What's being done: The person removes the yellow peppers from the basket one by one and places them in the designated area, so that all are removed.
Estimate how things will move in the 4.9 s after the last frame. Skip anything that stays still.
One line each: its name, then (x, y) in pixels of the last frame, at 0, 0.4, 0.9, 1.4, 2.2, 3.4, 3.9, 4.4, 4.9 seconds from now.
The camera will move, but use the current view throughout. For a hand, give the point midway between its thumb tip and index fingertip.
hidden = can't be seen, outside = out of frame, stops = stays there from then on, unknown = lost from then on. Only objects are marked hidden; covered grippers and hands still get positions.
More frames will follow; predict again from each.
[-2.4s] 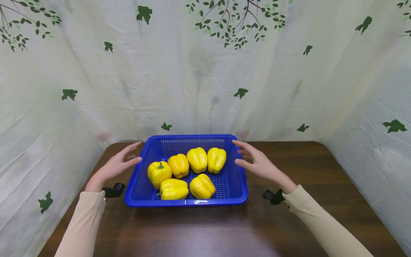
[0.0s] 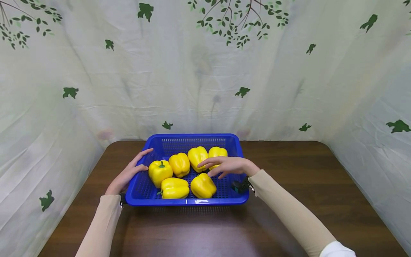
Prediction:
yellow bell pepper: (204, 186) (204, 186) (203, 186) (203, 178) (218, 163) (241, 153) (253, 151) (259, 152) (261, 154)
right hand: (197, 171) (195, 177) (194, 182) (197, 172) (213, 155) (240, 145) (251, 144) (258, 146) (260, 148)

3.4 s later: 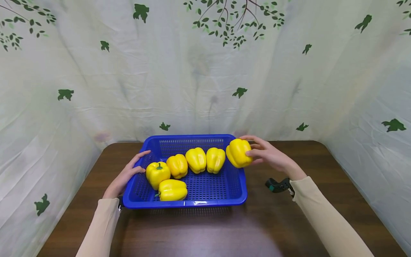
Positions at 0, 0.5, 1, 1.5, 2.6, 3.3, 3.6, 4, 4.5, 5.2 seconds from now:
yellow bell pepper: (239, 153) (250, 152) (257, 152) (258, 154) (257, 160) stops
right hand: (237, 145) (248, 145) (255, 146) (258, 149) (255, 154) (252, 152) (252, 153) (255, 152) (261, 147) (251, 144)

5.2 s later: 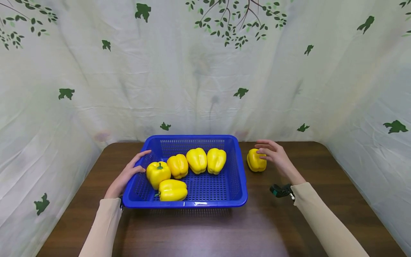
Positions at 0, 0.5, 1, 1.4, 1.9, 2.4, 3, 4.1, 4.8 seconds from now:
right hand: (252, 145) (240, 142) (230, 139) (219, 139) (210, 145) (207, 150) (206, 153) (207, 152) (209, 147)

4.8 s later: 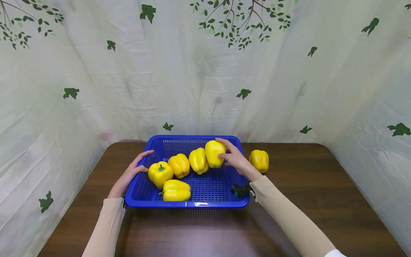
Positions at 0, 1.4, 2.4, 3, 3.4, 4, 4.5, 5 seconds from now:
yellow bell pepper: (215, 154) (222, 152) (241, 150) (250, 150) (257, 151) (265, 152) (273, 152) (279, 153)
right hand: (211, 147) (220, 144) (239, 142) (249, 143) (255, 143) (264, 144) (272, 144) (279, 146)

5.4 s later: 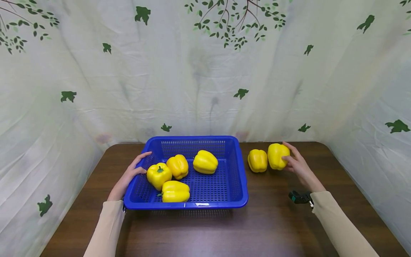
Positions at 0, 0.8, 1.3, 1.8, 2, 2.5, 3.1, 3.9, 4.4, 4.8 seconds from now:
right hand: (278, 149) (277, 153) (276, 153) (280, 152) (282, 151) (280, 147) (264, 145) (242, 143) (230, 139) (218, 140)

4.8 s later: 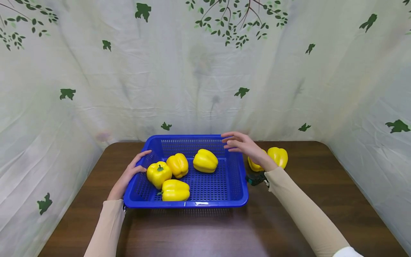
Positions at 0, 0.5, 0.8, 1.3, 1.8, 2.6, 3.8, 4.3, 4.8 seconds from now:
yellow bell pepper: (205, 161) (205, 161) (205, 161) (205, 161) (205, 164) (205, 164) (204, 160) (209, 156) (215, 152)
right hand: (219, 139) (209, 141) (204, 143) (201, 150) (200, 155) (199, 158) (198, 154) (204, 150) (211, 146)

